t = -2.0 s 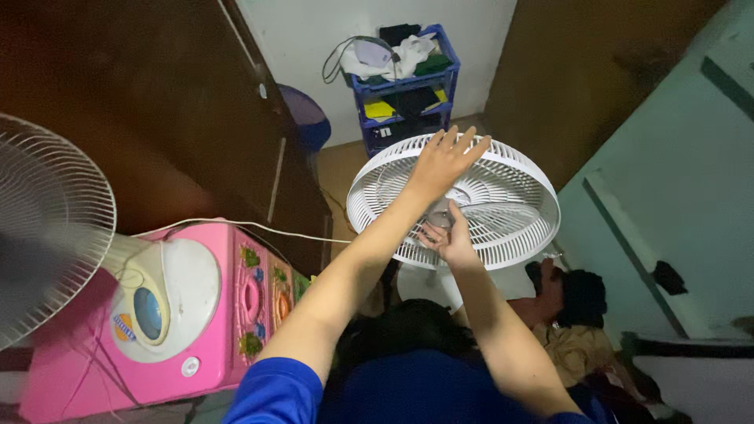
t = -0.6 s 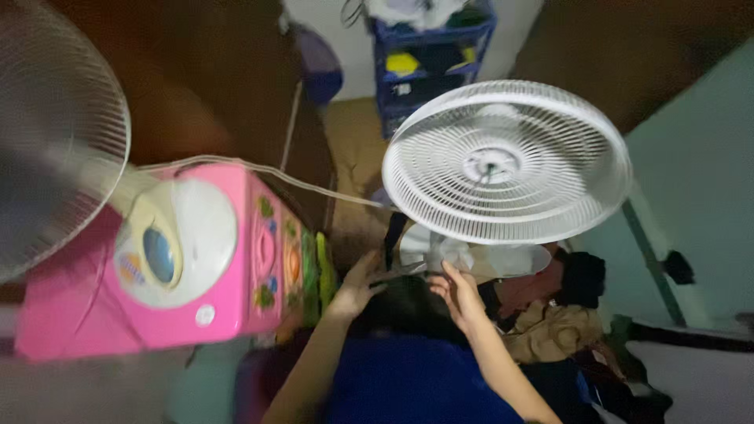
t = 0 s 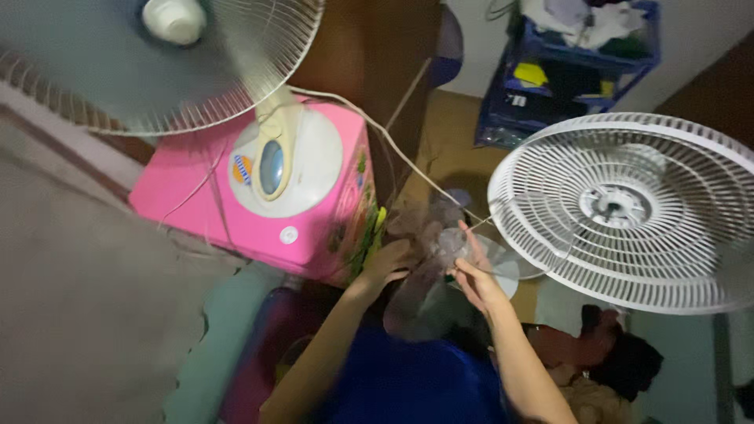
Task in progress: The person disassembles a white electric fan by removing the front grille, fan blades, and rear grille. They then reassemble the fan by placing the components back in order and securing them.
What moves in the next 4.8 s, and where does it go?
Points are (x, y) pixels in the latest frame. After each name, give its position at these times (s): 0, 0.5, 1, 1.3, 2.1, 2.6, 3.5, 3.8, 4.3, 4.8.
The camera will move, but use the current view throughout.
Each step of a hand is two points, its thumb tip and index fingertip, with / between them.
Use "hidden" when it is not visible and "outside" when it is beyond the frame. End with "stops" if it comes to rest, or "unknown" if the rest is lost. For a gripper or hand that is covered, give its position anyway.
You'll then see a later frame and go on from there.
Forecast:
clear plastic fan blade: (448, 244) (427, 224) (503, 140) outside (732, 356) (650, 346) (657, 297) (624, 325) (721, 318) outside
left hand: (400, 249)/(408, 241) (418, 238)/(413, 204) (524, 182)/(517, 112) outside (725, 360)/(729, 334) (659, 346)/(644, 328) (667, 289)/(658, 286) (636, 312)/(618, 312) (730, 313)/(706, 300) outside
right hand: (454, 260)/(460, 222) (422, 246)/(443, 192) (544, 260)/(561, 227) outside/(695, 377) outside outside outside outside outside outside

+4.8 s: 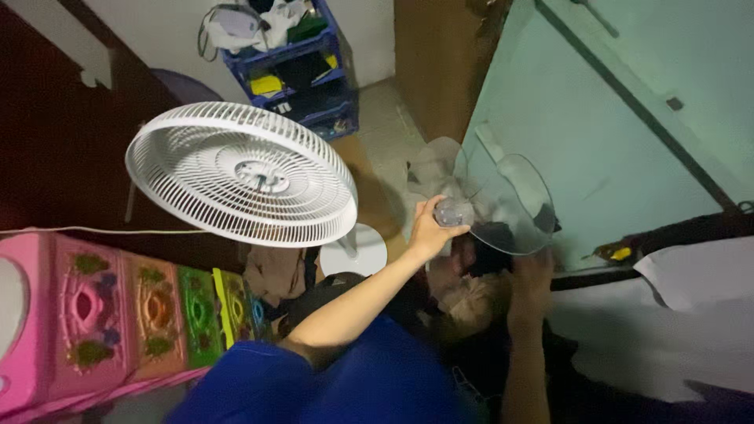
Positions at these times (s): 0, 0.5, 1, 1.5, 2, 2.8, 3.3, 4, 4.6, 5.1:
clear plastic fan blade: (454, 212) (449, 249) (381, 330) (270, 345) (176, 350) (61, 368) outside (97, 344) (91, 331) (91, 352)
left hand: (465, 231)/(442, 199) (449, 274)/(448, 234) (371, 350)/(389, 319) (245, 331)/(284, 331) (149, 347)/(179, 338) (41, 388)/(56, 357) (10, 388)/outside outside (55, 403)/(17, 384) (17, 394)/outside
right hand: (515, 264)/(525, 240) (579, 304)/(569, 283) outside/(508, 402) outside outside/(125, 386) (197, 315)/(208, 284) (48, 354)/(64, 340) (161, 337)/(161, 331) (170, 311)/(170, 315) (162, 319)/(164, 324)

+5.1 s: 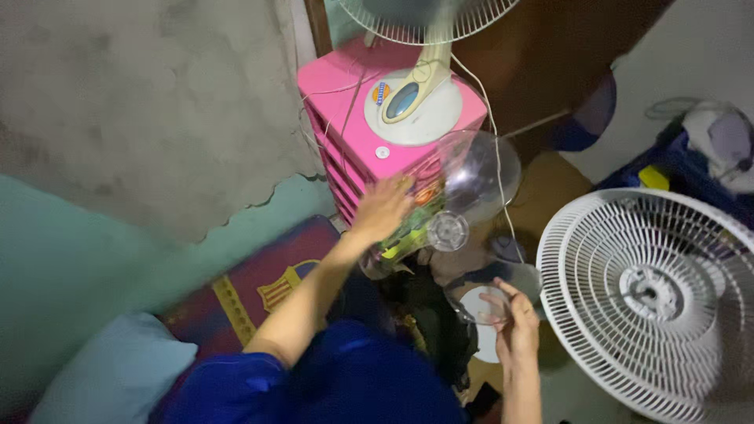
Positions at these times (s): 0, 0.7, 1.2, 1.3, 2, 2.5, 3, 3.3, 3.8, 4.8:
clear plastic fan blade: (448, 231) (294, 93) (299, 33) (299, 32) (315, 43) (309, 31) (305, 34) (304, 33) (303, 34) (311, 42)
left hand: (411, 201)/(409, 177) (286, 114)/(277, 93) (305, 67)/(297, 41) (307, 66)/(298, 37) (321, 68)/(315, 41) (319, 67)/(314, 38) (318, 68)/(312, 42) (317, 67)/(311, 39) (319, 69)/(312, 40) (339, 84)/(333, 56)
right hand: (520, 294)/(500, 285) (356, 123)/(347, 123) (341, 58)/(336, 59) (344, 56)/(339, 59) (362, 70)/(372, 76) (330, 83)/(345, 54) (326, 84)/(343, 57) (323, 84)/(341, 60) (323, 83)/(343, 61) (383, 151)/(401, 141)

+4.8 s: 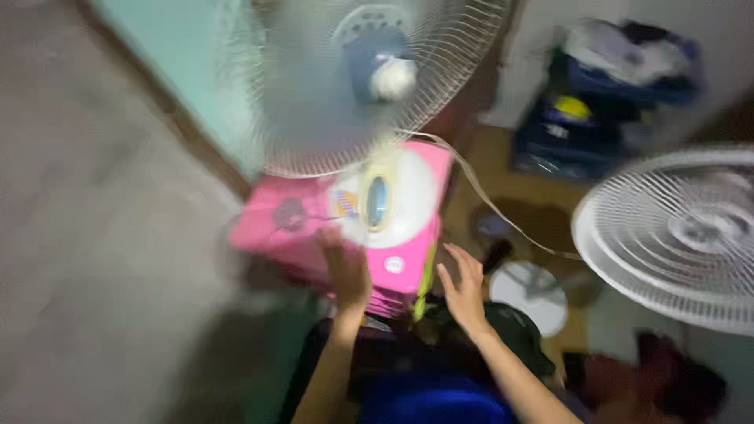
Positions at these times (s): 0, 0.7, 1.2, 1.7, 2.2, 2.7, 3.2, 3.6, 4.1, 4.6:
white round rear fan grille: (683, 233) (683, 233) (683, 233) (687, 221) (679, 224) (667, 221) (655, 221) (647, 221) (634, 221) (631, 225)
white plastic grille lock nut: hidden (695, 229) (685, 230) (657, 214) (655, 221) (635, 216) (633, 217) (628, 216) (631, 219) (625, 225)
left hand: (363, 243)/(337, 220) (586, 292)/(586, 289) (698, 241)/(658, 225) (683, 219)/(634, 218) (676, 216)/(638, 221) (648, 208)/(618, 220) (640, 206)/(635, 225) (632, 204)/(634, 223) (647, 213)/(615, 232) (609, 214)/(626, 235)
right hand: (440, 268)/(447, 247) (677, 329)/(658, 318) outside outside outside outside outside outside outside outside

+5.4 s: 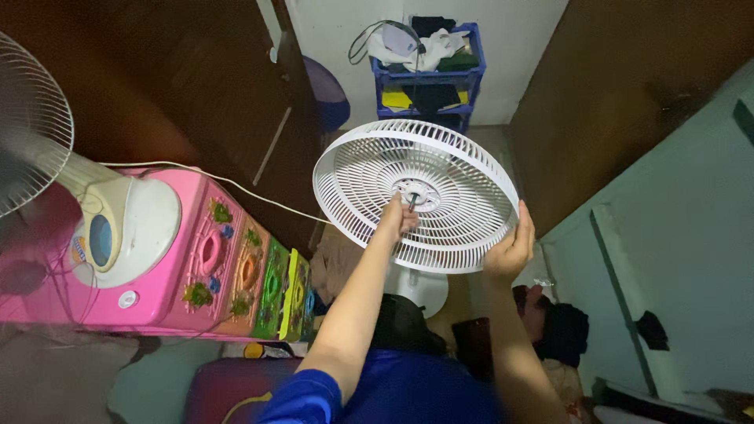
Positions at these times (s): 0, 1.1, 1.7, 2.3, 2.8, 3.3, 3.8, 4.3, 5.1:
white round rear fan grille: (416, 197) (418, 197) (419, 196) (418, 193) (418, 203) (417, 203) (419, 201) (430, 205) (434, 208)
white plastic grille lock nut: (412, 197) (415, 194) (416, 199) (415, 194) (415, 200) (412, 201) (416, 204) (430, 207) (423, 214)
left hand: (398, 189)/(416, 207) (425, 194)/(405, 205) (404, 193)/(408, 208) (402, 196)/(422, 212) (415, 197)/(402, 211) (413, 195)/(401, 205) (381, 192)/(372, 183) (358, 173)/(370, 142) (354, 177)/(359, 152)
right hand: (515, 224)/(523, 202) (479, 237)/(495, 225) (426, 243)/(432, 221) (427, 240)/(433, 221) (419, 234)/(428, 206) (414, 230)/(429, 205) (429, 215)/(423, 212) (442, 205)/(429, 203) (430, 216)/(430, 211)

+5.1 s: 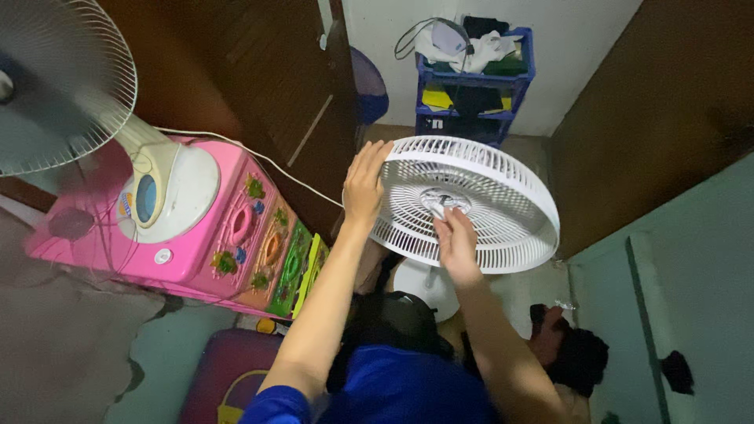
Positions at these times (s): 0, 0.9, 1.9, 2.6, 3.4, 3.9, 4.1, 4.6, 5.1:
white round rear fan grille: (457, 204) (391, 249) (385, 295) (362, 269) (411, 249) (426, 264) (445, 279) (535, 356) (687, 383)
left hand: (381, 166)/(389, 141) (290, 216)/(294, 203) (309, 274)/(319, 265) (255, 254)/(271, 243) (280, 246)/(303, 241) (299, 254)/(329, 255) (323, 266)/(351, 263) (402, 286)/(413, 291) (667, 249)/(680, 235)
right hand: (451, 212)/(451, 207) (459, 311)/(465, 309) (445, 329)/(469, 310) (460, 317)/(438, 311) (516, 273)/(494, 259) (557, 299)/(512, 284) (581, 330)/(544, 307) outside (713, 394)/(682, 380)

